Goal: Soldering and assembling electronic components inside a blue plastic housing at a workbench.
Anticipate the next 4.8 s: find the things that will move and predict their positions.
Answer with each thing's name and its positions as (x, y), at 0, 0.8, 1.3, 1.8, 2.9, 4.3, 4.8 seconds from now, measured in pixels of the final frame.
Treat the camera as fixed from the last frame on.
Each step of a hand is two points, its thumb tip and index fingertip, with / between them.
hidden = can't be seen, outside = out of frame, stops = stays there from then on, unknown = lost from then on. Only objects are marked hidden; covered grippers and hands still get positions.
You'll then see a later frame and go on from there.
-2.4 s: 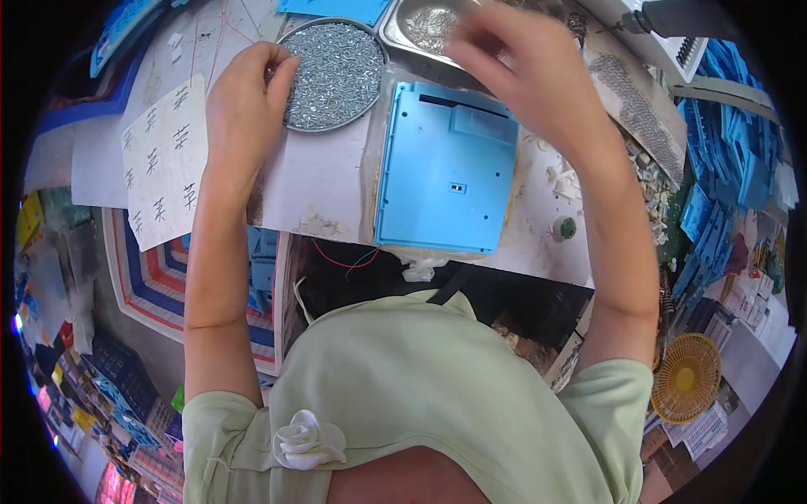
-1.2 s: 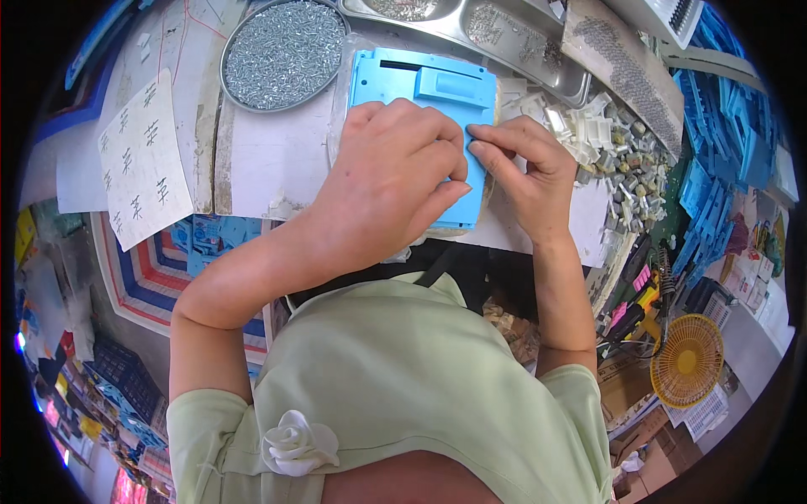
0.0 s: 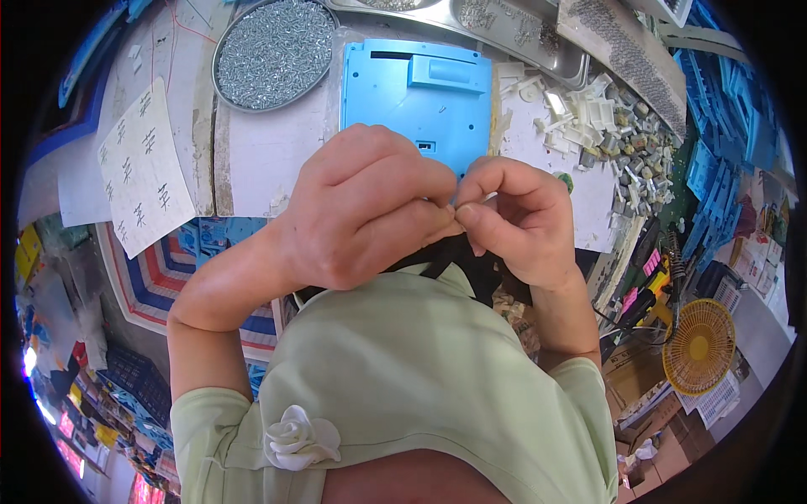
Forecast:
gray electric screwdriver: hidden hidden (683, 118) (683, 175) (631, 318) (683, 80) (727, 114)
left hand: (434, 221)/(433, 211) (381, 154)/(363, 156) (398, 146)/(393, 141) (442, 144)/(432, 137) (419, 172)/(435, 153) (419, 184)/(428, 169) (425, 176)/(430, 161)
right hand: (458, 210)/(456, 200) (716, 67)/(715, 50) (675, 79)/(656, 5) (686, 176)/(669, 71) (512, 283)/(554, 258) (633, 39)/(638, 52) (737, 112)/(696, 19)

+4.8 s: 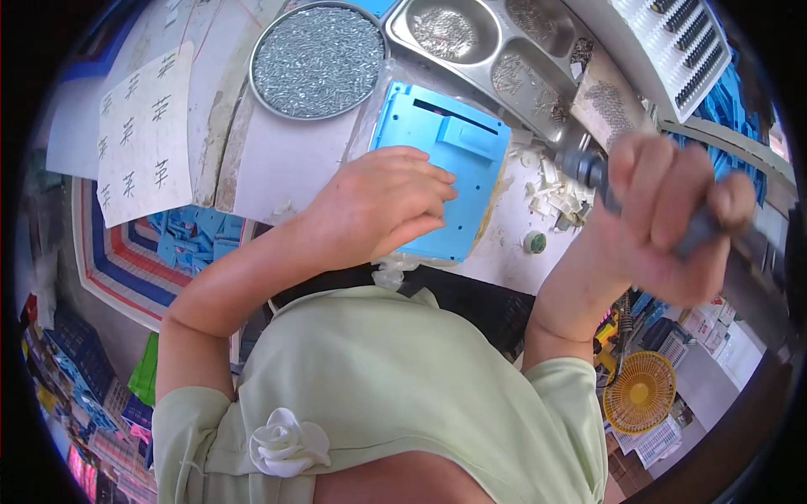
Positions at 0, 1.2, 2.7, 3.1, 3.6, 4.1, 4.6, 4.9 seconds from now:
gray electric screwdriver: (694, 233) (590, 89) (521, 176) (497, 257) (500, 294) (516, 382) (489, 387) (442, 383)
left hand: (430, 222)/(439, 211) (321, 77)/(315, 65) (369, 152)/(372, 137) (329, 84)/(316, 70) (324, 75)/(313, 69) (376, 221)/(355, 212) (365, 217)/(375, 200) (366, 225)/(372, 204)
right hand: (693, 258)/(696, 196) (573, 63)/(539, 28) (566, 172)/(497, 84) (458, 244)/(453, 174) (333, 243)/(355, 225) (559, 421)/(540, 358) (519, 441)/(495, 370) (451, 414)/(434, 322)

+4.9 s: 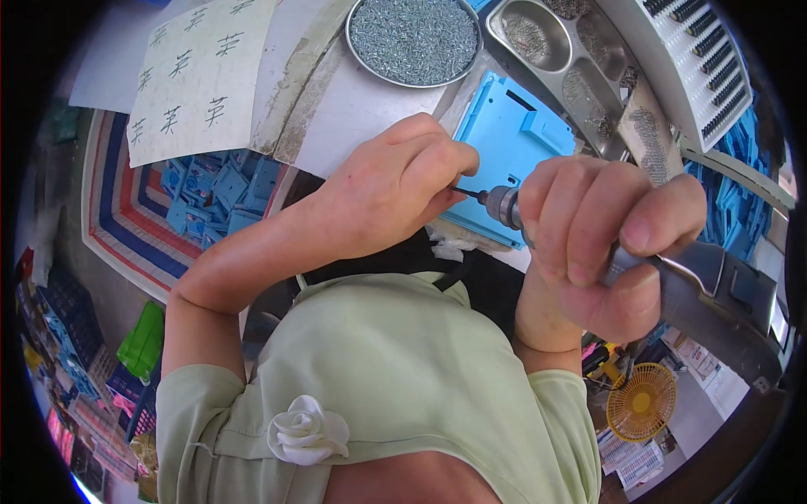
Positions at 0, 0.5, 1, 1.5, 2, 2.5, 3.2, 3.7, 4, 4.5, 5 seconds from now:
closed blue plastic housing: (509, 156) (509, 156) (509, 156) (509, 156) (509, 156) (509, 156) (509, 156) (509, 156) (509, 156) (508, 175) (215, 254)
gray electric screwdriver: (649, 275) (638, 279) (587, 329) (630, 310) (641, 306) (621, 295) (691, 289) (648, 259) (651, 239) (681, 292) (682, 226)
left hand: (444, 193)/(472, 167) (440, 226)/(490, 175) (432, 237)/(493, 153) (435, 234)/(471, 189) (438, 217)/(446, 206) (419, 231)/(472, 176) (460, 226)/(506, 183) (490, 190)/(524, 156) (490, 190)/(523, 158) (520, 138)/(547, 110) (202, 270)/(196, 282)
right hand: (655, 300)/(644, 226) (608, 302)/(606, 235) (433, 277)/(476, 255) (547, 343)/(563, 277) (607, 359)/(623, 307) (502, 303)/(530, 253) (703, 270)/(706, 240) (665, 222)/(661, 201) (652, 201)/(644, 200) (694, 308)/(697, 285) (700, 223)/(700, 209)

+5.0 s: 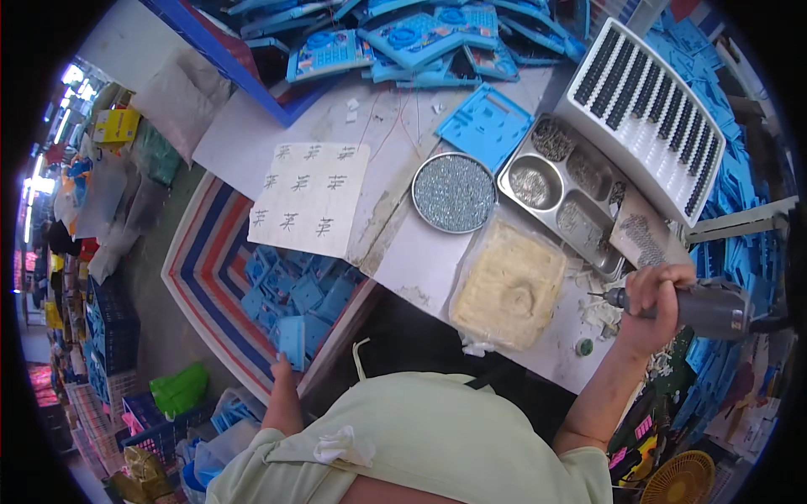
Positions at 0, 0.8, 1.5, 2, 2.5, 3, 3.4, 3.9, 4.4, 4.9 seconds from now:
gray electric screwdriver: (691, 306) (697, 308) (703, 188) stops
open blue housing with circuit board and wires: hidden hidden (517, 20) (522, 318) (515, 283) stops
left hand: (276, 349)/(267, 357) outside (454, 24)/(445, 42) (540, 263)/(528, 259) (483, 345)/(500, 325) (477, 331)/(491, 315) (487, 342)/(514, 337) (432, 304)/(428, 305) (447, 324)/(450, 314) (445, 328)/(456, 317)
right hand: (665, 285)/(664, 273) (668, 286)/(678, 266) (614, 287)/(610, 273) (574, 290)/(537, 266) (546, 313)/(554, 288) (554, 276)/(561, 274) (515, 383)/(532, 364) (455, 323)/(467, 319) (461, 323)/(470, 315) (692, 184)/(695, 179)

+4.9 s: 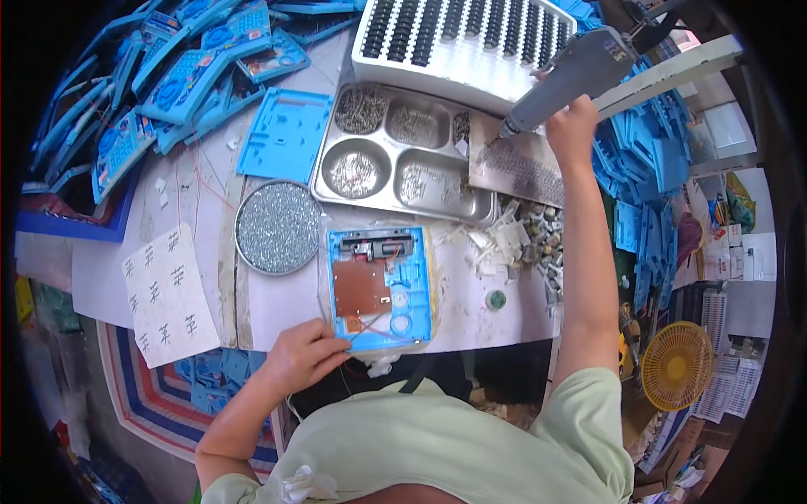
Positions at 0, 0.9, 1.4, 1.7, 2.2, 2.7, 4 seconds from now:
white plastic button piece: hidden hidden hidden hidden (494, 247) (485, 329) (470, 315)
left hand: (343, 359)/(345, 346) (343, 356)/(346, 343) (340, 357)/(344, 343) (337, 360)/(341, 343) (426, 171)/(423, 169) (409, 295)/(419, 264) (413, 288)/(406, 284)
right hand: (539, 86)/(542, 79) (414, 318)/(407, 312) (433, 306)/(428, 298) (484, 244)/(491, 239) (499, 260)/(508, 246) (464, 338)/(480, 314) (465, 330)/(475, 307)

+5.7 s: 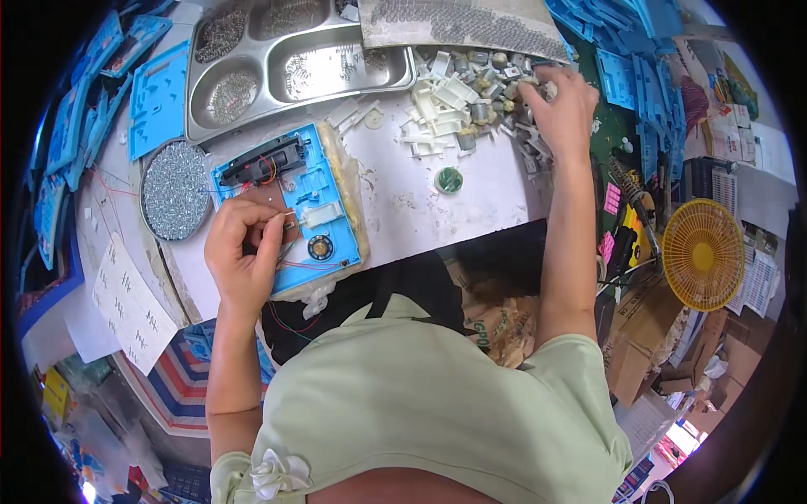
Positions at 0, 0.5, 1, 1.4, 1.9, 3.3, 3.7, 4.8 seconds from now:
small silver-gray button piece: (545, 91) (397, 190) (458, 217) (468, 224) (474, 170) (356, 244) (350, 269) (322, 177)
left hand: (276, 219)/(271, 218) (391, 229)/(374, 222) (381, 34)/(371, 30) (391, 23)/(388, 16) (409, 122)/(411, 105) (336, 259)/(328, 247) (333, 274)/(323, 264) (300, 255)/(301, 244)
right hand: (526, 83)/(538, 71) (393, 212)/(387, 176) (455, 240)/(446, 197) (467, 245)/(459, 199) (476, 189)/(471, 160) (362, 259)/(345, 224) (360, 276)/(342, 263) (337, 185)/(325, 164)

